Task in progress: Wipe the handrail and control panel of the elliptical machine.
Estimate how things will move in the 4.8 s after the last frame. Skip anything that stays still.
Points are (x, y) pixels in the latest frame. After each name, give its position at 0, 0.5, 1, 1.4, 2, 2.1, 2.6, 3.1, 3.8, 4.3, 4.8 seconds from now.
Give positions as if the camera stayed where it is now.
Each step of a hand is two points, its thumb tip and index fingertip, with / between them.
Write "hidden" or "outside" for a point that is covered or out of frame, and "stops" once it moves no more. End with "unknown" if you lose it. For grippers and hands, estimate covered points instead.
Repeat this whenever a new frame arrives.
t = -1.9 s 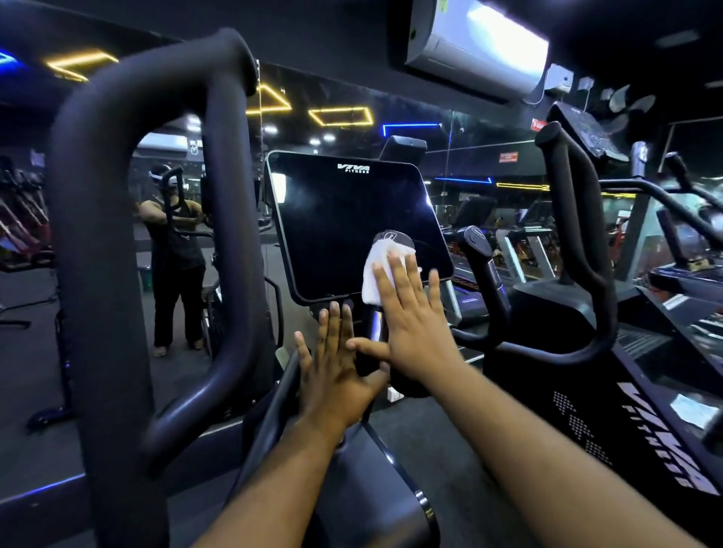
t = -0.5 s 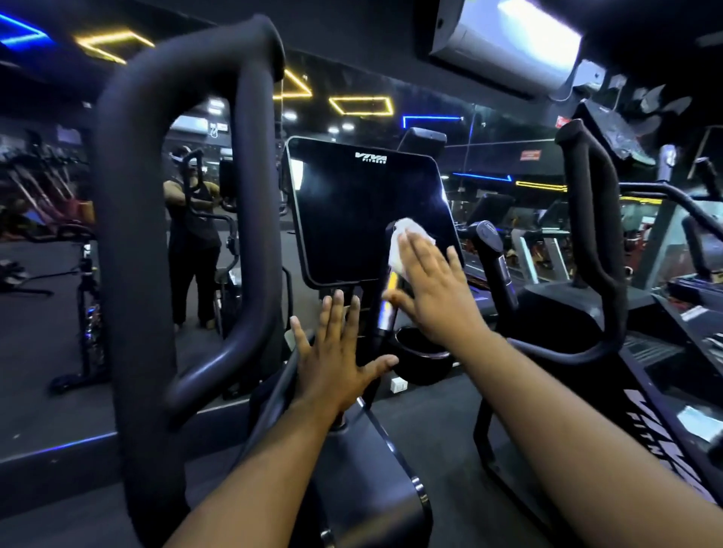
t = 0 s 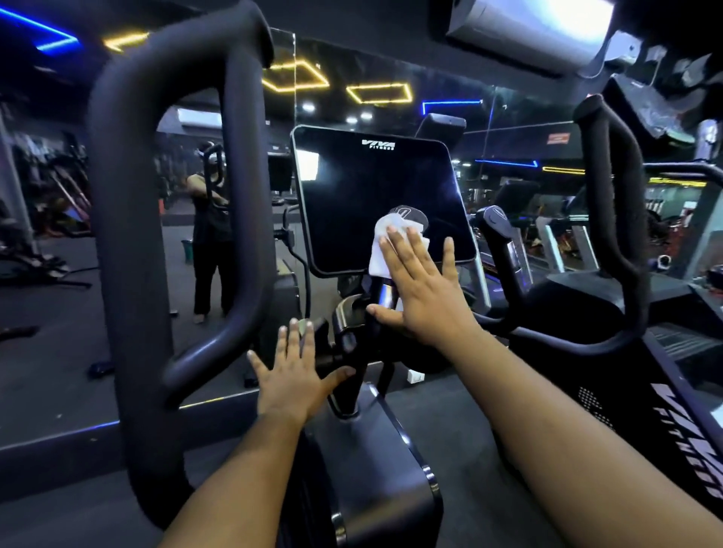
white cleaning wipe: (394, 243) (391, 252) (389, 263) (392, 227) (380, 310) (375, 332) (318, 419) (104, 519) (145, 476) (222, 409) (242, 378)
left hand: (349, 363)/(305, 320) (350, 365)/(305, 326) (349, 365)/(305, 328) (350, 365)/(304, 329) (347, 363)/(303, 326) (347, 364)/(301, 328) (292, 427)/(291, 386) (88, 510)/(104, 436) (147, 455)/(143, 449) (231, 398)/(237, 388) (247, 368)/(260, 362)
right hand: (372, 302)/(388, 239) (366, 318)/(385, 252) (369, 315)/(382, 264) (374, 286)/(383, 226) (387, 348)/(385, 304) (383, 373)/(373, 329) (331, 428)/(309, 429) (106, 540)/(96, 518) (157, 475)/(155, 466) (224, 412)/(227, 409) (246, 378)/(257, 367)

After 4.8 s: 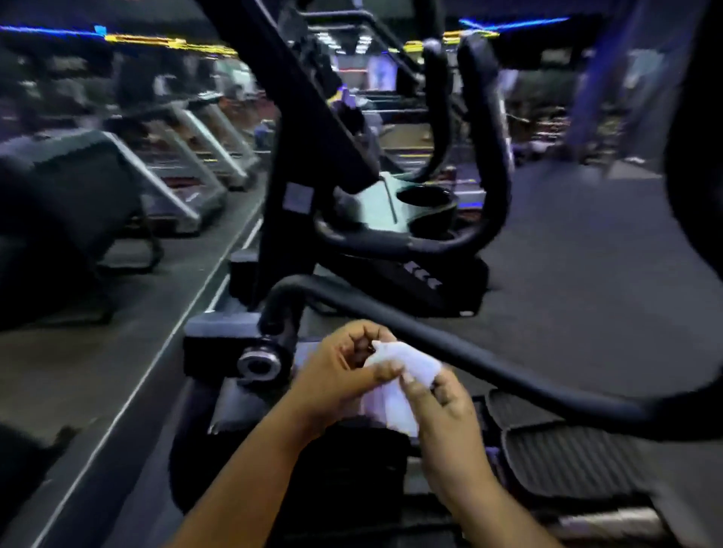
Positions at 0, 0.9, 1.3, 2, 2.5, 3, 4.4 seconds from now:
white cleaning wipe: (400, 382) outside hidden hidden hidden outside outside
left hand: (399, 366)/(391, 347) (666, 289)/(684, 205) outside outside outside outside (674, 193)/(712, 50)
right hand: (404, 376)/(390, 358) outside unknown

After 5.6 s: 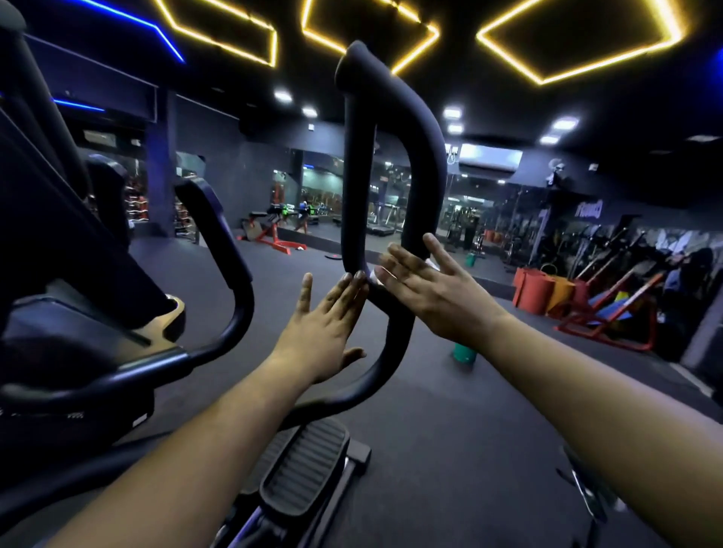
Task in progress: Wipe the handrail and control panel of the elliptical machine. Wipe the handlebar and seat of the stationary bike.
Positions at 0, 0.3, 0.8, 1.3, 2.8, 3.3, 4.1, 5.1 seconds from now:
white cleaning wipe: (393, 273) (395, 338) (343, 393) (331, 403) (543, 459) (573, 482) (550, 419) (523, 367)
left hand: (366, 344)/(361, 282) (369, 388)/(365, 326) (325, 440)/(328, 378) (315, 447)/(320, 381) (541, 438)/(534, 451) (569, 452)/(567, 466) (552, 399)/(551, 406) (523, 356)/(521, 365)
right hand: (415, 287)/(385, 261) (405, 364)/(385, 336) (343, 419)/(335, 384) (345, 439)/(329, 401) (559, 459)/(552, 462) (592, 497)/(589, 509) (572, 432)/(569, 432) (543, 366)/(547, 377)

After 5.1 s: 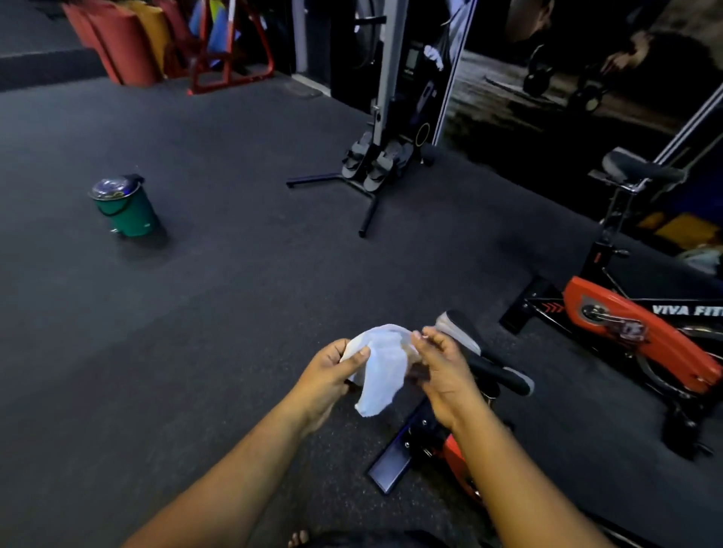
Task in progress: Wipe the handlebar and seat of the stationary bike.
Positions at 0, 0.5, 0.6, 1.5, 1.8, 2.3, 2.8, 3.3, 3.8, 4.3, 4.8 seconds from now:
white cleaning wipe: (381, 362) (372, 334) (372, 328) (380, 287) (368, 281) (421, 304) (460, 320) (455, 337) (475, 333) (462, 318) (455, 319)
left hand: (371, 348)/(371, 356) (354, 299)/(363, 310) (356, 306)/(367, 313) (366, 271)/(363, 270) (375, 264)/(380, 262) (410, 299)/(413, 300) (450, 295)/(463, 300) (455, 324)/(466, 315) (440, 328)/(465, 311) (428, 324)/(465, 301) (424, 322)/(468, 293)
right hand: (410, 333)/(412, 332) (393, 330)/(393, 324) (392, 325)/(392, 321) (404, 295)/(410, 295) (367, 281)/(376, 283) (425, 303)/(427, 294) (491, 329)/(481, 311) (461, 337)/(461, 335) (453, 332)/(465, 333) (418, 311)/(457, 318) (409, 313)/(449, 316)

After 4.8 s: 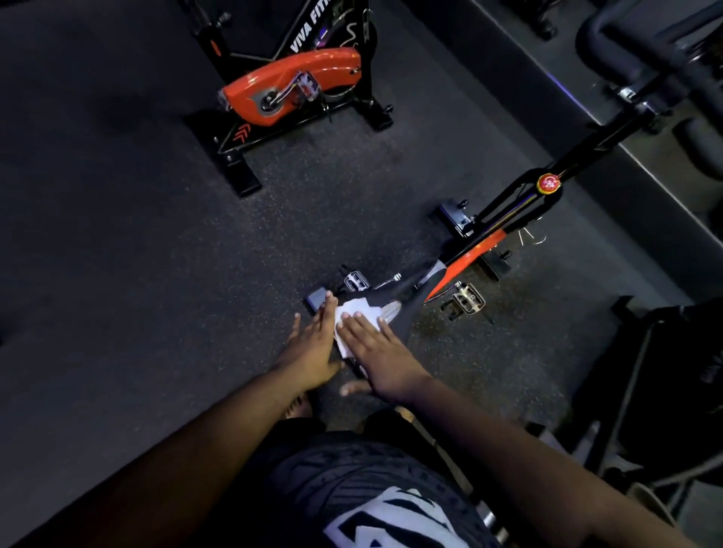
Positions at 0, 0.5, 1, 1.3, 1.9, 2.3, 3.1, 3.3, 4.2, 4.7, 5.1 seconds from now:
white cleaning wipe: (357, 322) (363, 321) (409, 308) (434, 271) (427, 282) (426, 283) (381, 331) (408, 286) (407, 329) (408, 316) (425, 289)
left hand: (348, 365)/(325, 291) (341, 367)/(327, 292) (381, 351)/(366, 293) (382, 356)/(371, 290) (381, 356)/(371, 292) (359, 350)/(374, 295) (330, 346)/(355, 300) (332, 346)/(355, 300) (317, 341)/(364, 301) (314, 323)/(365, 300) (302, 317)/(354, 298)
right hand: (340, 391)/(343, 325) (339, 389)/(353, 323) (374, 361)/(399, 313) (396, 312)/(424, 270) (386, 330)/(414, 287) (378, 315)/(420, 283) (334, 383)/(368, 334) (355, 318)/(392, 285) (349, 332)/(408, 326) (366, 310)/(405, 312) (384, 291)/(416, 283)

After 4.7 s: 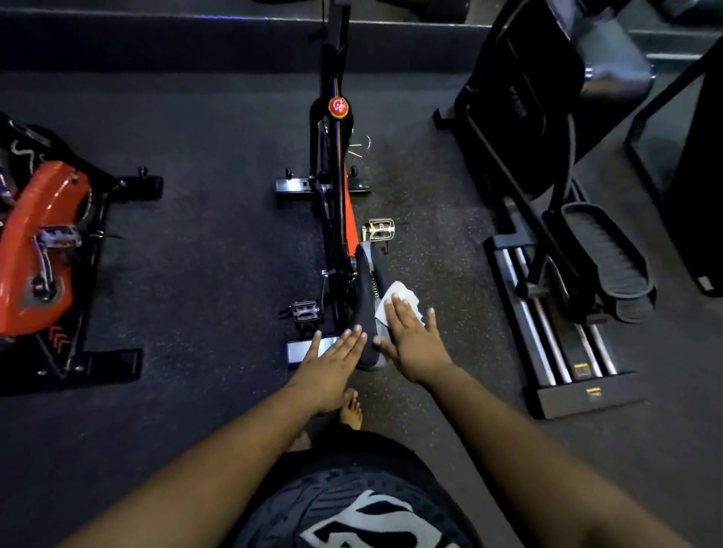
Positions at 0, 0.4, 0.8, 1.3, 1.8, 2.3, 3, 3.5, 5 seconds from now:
white cleaning wipe: (398, 304) (380, 274) (378, 306) (331, 338) (260, 287) (240, 184) (199, 27) outside outside
left hand: (355, 389)/(362, 331) (341, 396)/(350, 338) (347, 384)/(358, 333) (312, 367)/(323, 322) (260, 278)/(258, 271) (233, 173)/(232, 167) (203, 20)/(202, 20) outside outside
right hand: (376, 338)/(389, 302) (363, 310)/(369, 277) (369, 342)/(367, 317) (325, 345)/(324, 343) (269, 281)/(276, 276) (253, 182)/(254, 187) (195, 14)/(188, 6) outside outside

